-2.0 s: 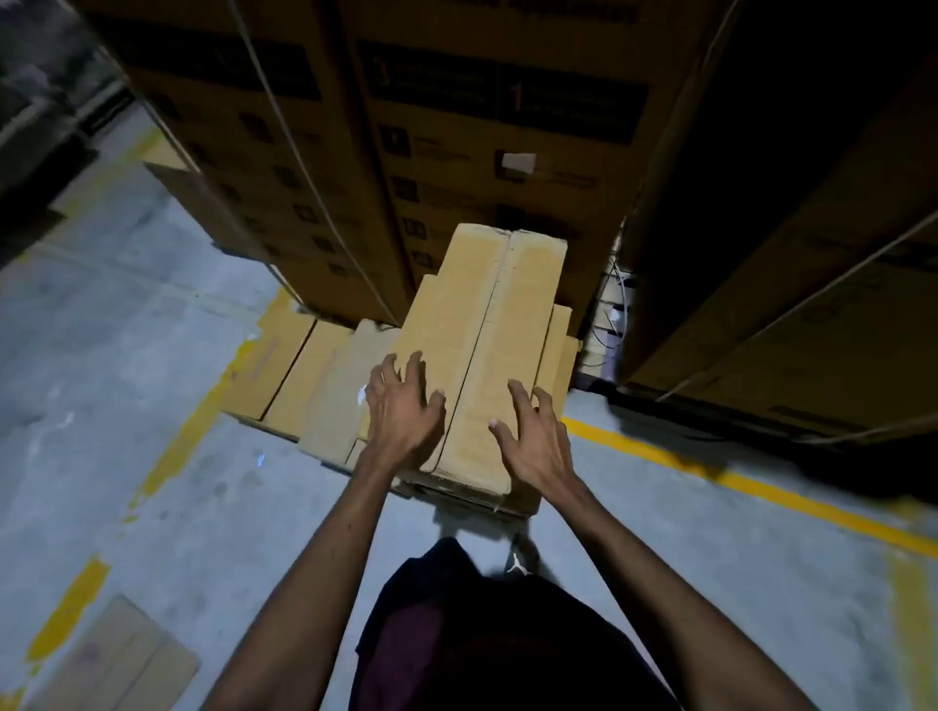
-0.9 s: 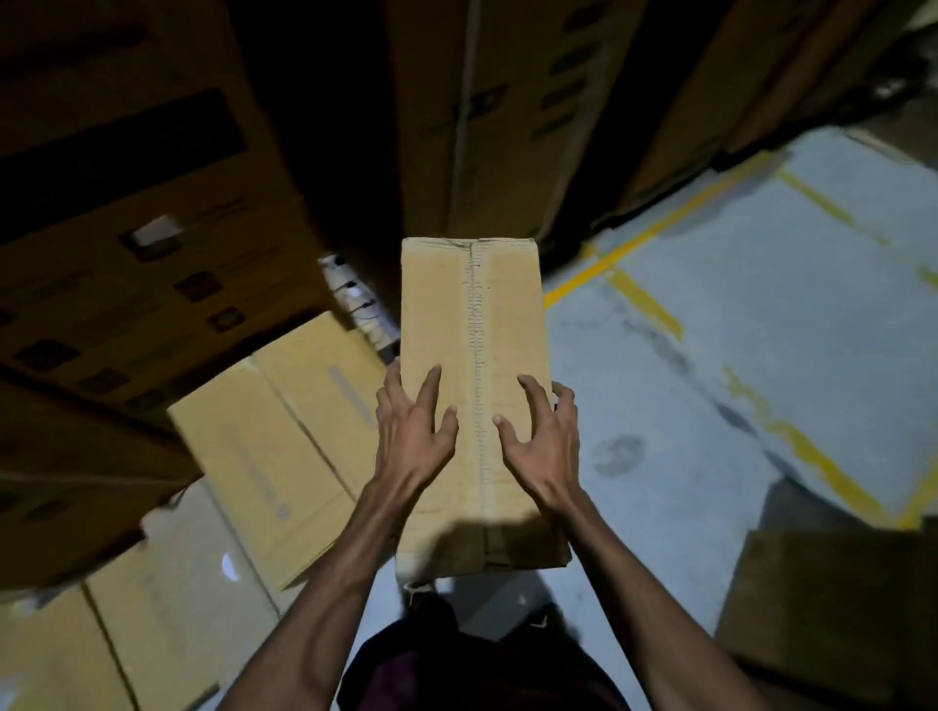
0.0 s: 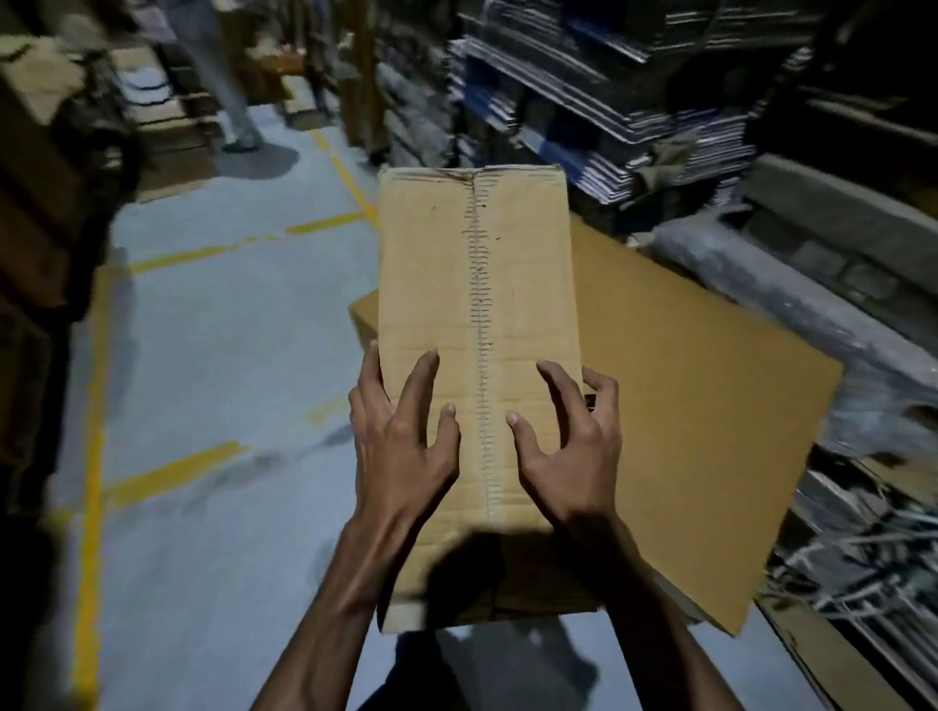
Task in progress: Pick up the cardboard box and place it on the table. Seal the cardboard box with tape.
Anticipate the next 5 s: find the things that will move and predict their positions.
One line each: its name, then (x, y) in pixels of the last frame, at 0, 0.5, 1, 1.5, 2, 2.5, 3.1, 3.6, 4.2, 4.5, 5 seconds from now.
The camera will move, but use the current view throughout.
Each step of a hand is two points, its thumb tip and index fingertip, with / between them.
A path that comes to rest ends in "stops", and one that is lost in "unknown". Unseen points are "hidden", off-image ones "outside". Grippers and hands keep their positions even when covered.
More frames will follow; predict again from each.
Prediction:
long cardboard box with boAt logo: (482, 384) (561, 297) (577, 292) (591, 279) (630, 255) (597, 244) (579, 244) (607, 252) (600, 261) stops
red tape dispenser with tape roll: (529, 221) (529, 221) (529, 221) (529, 221) (529, 221) (527, 218) (529, 200) (538, 122) (668, 178) (693, 176) (763, 174)
left hand: (446, 408)/(435, 353) (536, 275)/(547, 249) (565, 241)/(570, 211) (527, 262)/(516, 249) (548, 204)/(553, 199) (513, 233)/(503, 236) (510, 198)/(507, 208) (527, 149)/(522, 141) (661, 205)/(649, 204) (683, 202)/(673, 200) (719, 202)/(709, 194)
right hand: (515, 415)/(542, 366) (579, 303)/(603, 281) (598, 296)/(626, 269) (602, 294)/(636, 269) (526, 262)/(554, 230) (499, 232)/(542, 208) (492, 213)/(539, 196) (511, 194)/(537, 190) (720, 209)/(732, 179) (727, 237)/(740, 227) (774, 260)/(716, 258)

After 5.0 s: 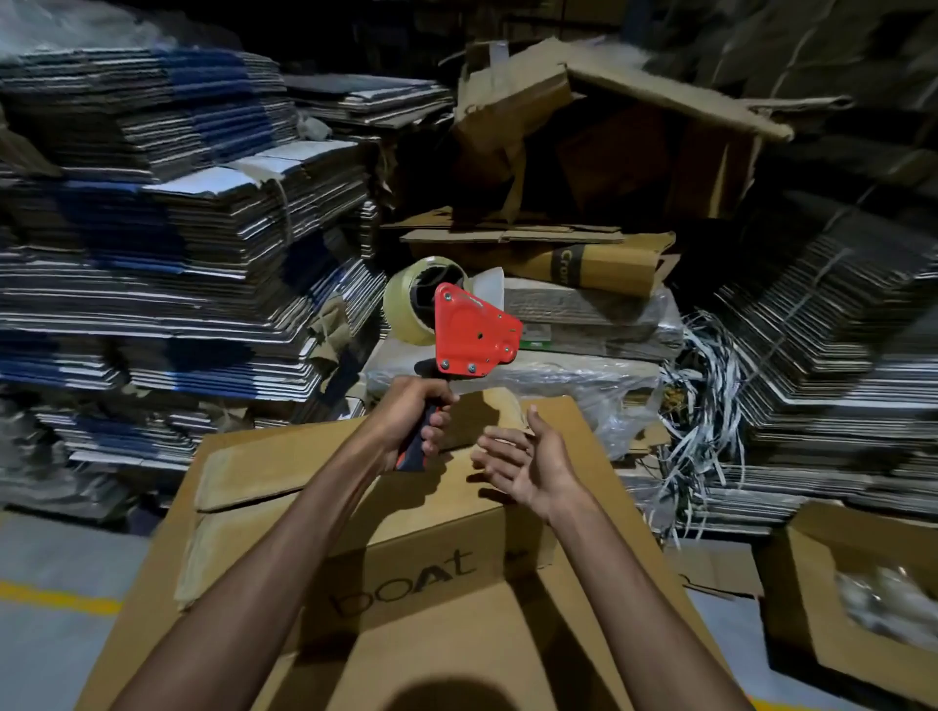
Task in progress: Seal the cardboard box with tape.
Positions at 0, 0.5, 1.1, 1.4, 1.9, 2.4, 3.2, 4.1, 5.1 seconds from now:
long cardboard box with boAt logo: (378, 520) (378, 520) (378, 520) (378, 520) (378, 520) (378, 520) (383, 521) (412, 507) (428, 511)
red tape dispenser with tape roll: (451, 337) (481, 348) (472, 365) (434, 400) (440, 427) (441, 433) (473, 423) (456, 421) (335, 484)
left hand: (454, 401)/(442, 404) (456, 403)/(457, 408) (434, 414)/(428, 418) (393, 440)/(388, 441) (399, 468)/(393, 470) (401, 473)/(391, 476) (431, 446)/(410, 449) (426, 446)/(401, 455) (290, 519)/(258, 541)
right hand: (527, 410)/(482, 436) (543, 385)/(527, 389) (544, 384)/(539, 398) (560, 391)/(566, 408) (555, 415)/(558, 430) (553, 439)/(553, 450) (537, 433)/(540, 437) (542, 409)/(548, 412) (533, 404)/(545, 404)

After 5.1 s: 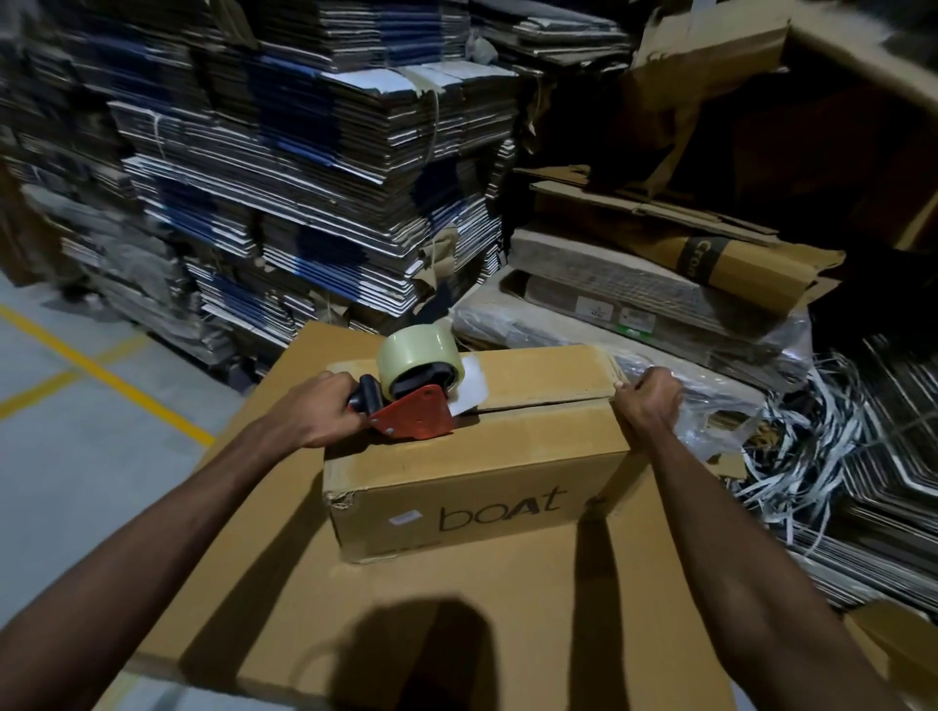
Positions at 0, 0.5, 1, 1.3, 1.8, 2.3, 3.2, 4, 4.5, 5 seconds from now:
long cardboard box with boAt logo: (487, 447) (491, 452) (491, 448) (461, 447) (438, 442) (453, 444) (444, 444) (430, 430) (438, 426) (443, 424)
red tape dispenser with tape roll: (413, 393) (407, 394) (414, 392) (433, 393) (435, 396) (409, 401) (366, 409) (380, 409) (386, 407) (370, 411)
left hand: (369, 408)/(341, 415) (359, 417)/(337, 422) (371, 422)/(349, 426) (364, 424)/(360, 418) (366, 432)/(352, 435) (338, 428)/(325, 436) (297, 445)/(280, 456) (313, 450)/(306, 457) (319, 457)/(306, 463) (307, 463)/(289, 467)
right hand: (617, 386)/(630, 390) (525, 413)/(523, 401) (451, 435)/(456, 424) (457, 429)/(466, 425) (450, 435)/(462, 433) (462, 435)/(461, 417) (457, 428)/(498, 402) (361, 466)/(437, 395) (338, 482)/(414, 415) (341, 473)/(403, 431)

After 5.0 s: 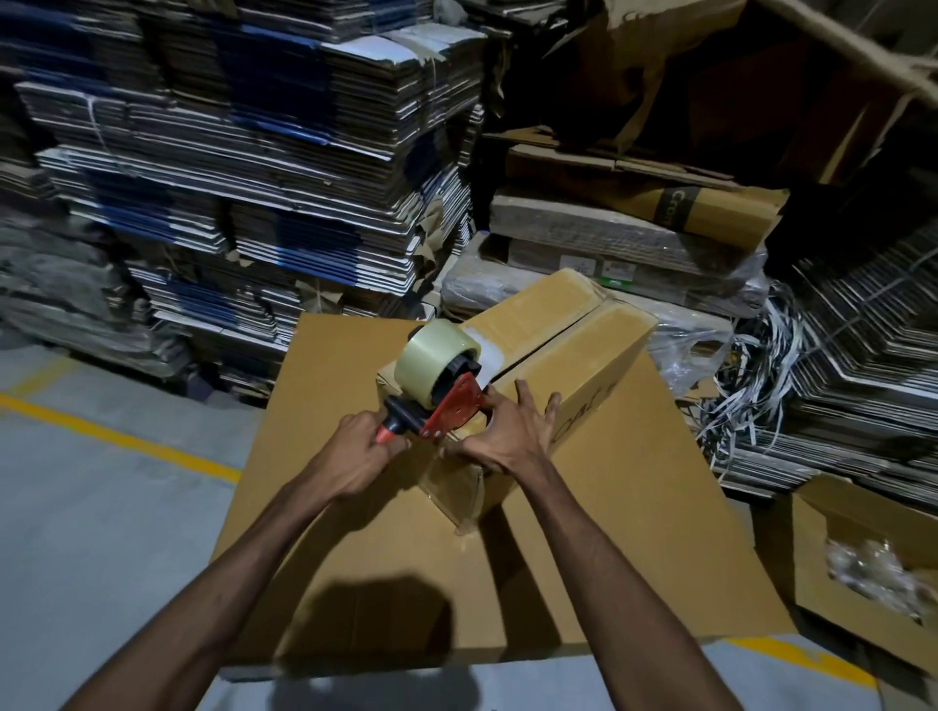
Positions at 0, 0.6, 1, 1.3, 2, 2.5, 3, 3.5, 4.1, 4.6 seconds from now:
long cardboard box with boAt logo: (520, 386) (518, 391) (520, 394) (520, 394) (509, 393) (527, 417) (558, 412) (556, 413) (539, 405) (548, 404)
red tape dispenser with tape roll: (435, 387) (366, 447) (391, 445) (392, 452) (325, 462) stops
left hand: (402, 443)/(390, 450) (334, 510)/(307, 525) (365, 504)/(358, 507) (358, 503)/(353, 506) (347, 517)/(310, 489) (407, 401)/(408, 375) (527, 377)/(519, 372) (590, 366)/(585, 369) (590, 375)/(585, 367) (547, 372)/(546, 374)
right hand: (434, 447)/(470, 400) (437, 449)/(465, 385) (375, 435)/(446, 371) (357, 466)/(433, 412) (429, 470)/(431, 412) (457, 398)/(452, 392) (545, 375)/(543, 375) (640, 357)/(638, 351) (665, 346)/(671, 357) (619, 362)/(621, 345)

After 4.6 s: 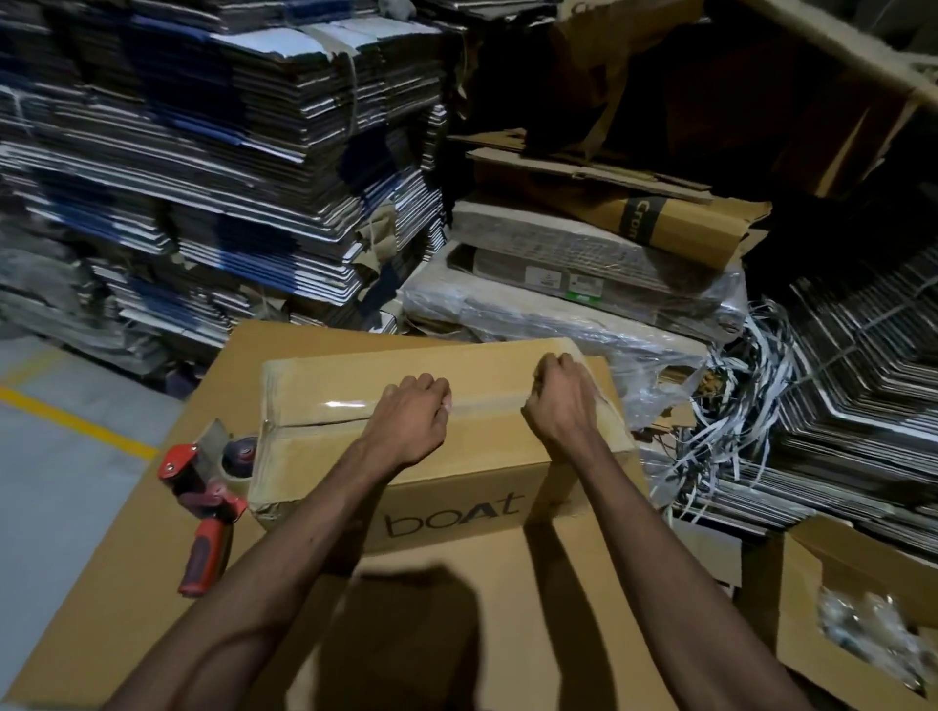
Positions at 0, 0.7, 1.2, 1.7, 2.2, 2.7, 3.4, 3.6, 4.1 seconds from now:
long cardboard box with boAt logo: (437, 440) (446, 447) (444, 462) (445, 448) (450, 454) (453, 458) (455, 475) (461, 475) (464, 476)
red tape dispenser with tape roll: (210, 491) (210, 491) (210, 491) (210, 491) (210, 491) (210, 491) (210, 491) (210, 491) (225, 475)
left hand: (444, 403)/(446, 404) (274, 399)/(272, 411) (290, 361)/(287, 364) (318, 345)/(316, 374) (317, 353)/(319, 356) (280, 391)/(268, 387) (293, 360)/(297, 365) (281, 402)/(272, 403) (236, 520)/(215, 529)
right hand: (539, 393)/(544, 374) (348, 409)/(343, 415) (326, 379)/(326, 385) (346, 364)/(340, 365) (420, 364)/(423, 338) (426, 327)/(443, 348) (415, 342)/(440, 340) (331, 380)/(354, 341) (297, 408)/(299, 357)

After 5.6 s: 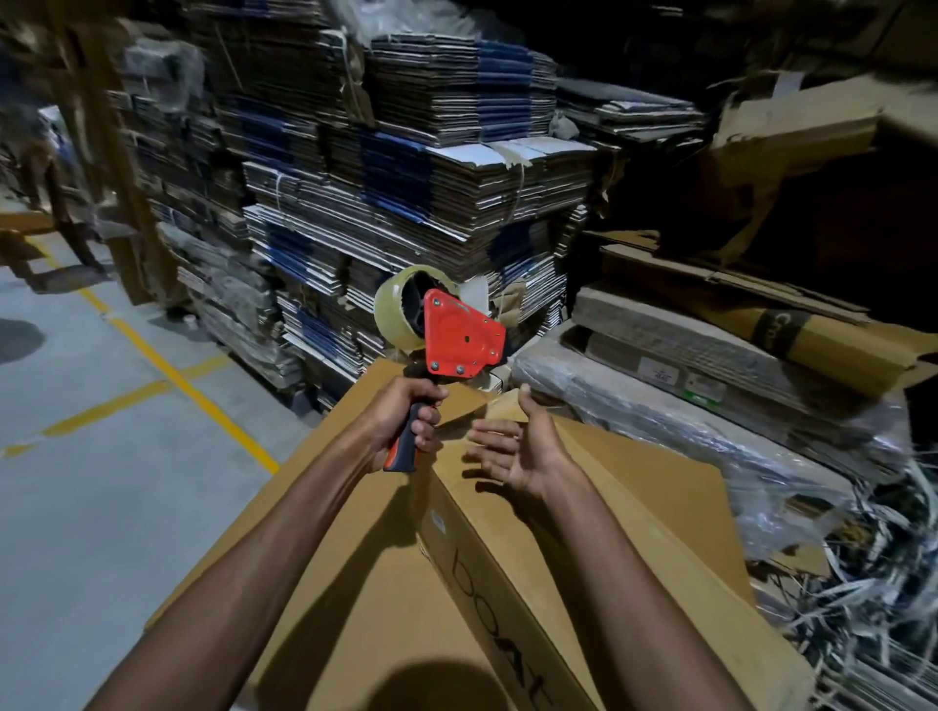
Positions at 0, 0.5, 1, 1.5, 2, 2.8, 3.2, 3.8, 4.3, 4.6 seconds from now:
red tape dispenser with tape roll: (437, 337) (480, 345) (442, 361) (447, 375) (440, 377) (424, 392) (370, 421) (354, 423) (362, 418) (366, 423)
left hand: (444, 398)/(431, 397) (447, 397)/(448, 395) (410, 419)/(399, 417) (411, 434)/(406, 435) (406, 435)/(408, 433) (387, 444)/(378, 444) (330, 471)/(325, 473) (322, 462)/(317, 465) (315, 442)/(309, 443) (318, 417)/(314, 422)
right hand: (517, 393)/(472, 431) (530, 384)/(523, 385) (548, 360)/(549, 367) (530, 385)/(538, 391) (506, 371)/(518, 397) (489, 383)/(514, 405) (494, 385)/(525, 400) (370, 373)/(417, 386) (362, 381)/(408, 400) (396, 386)/(415, 419)

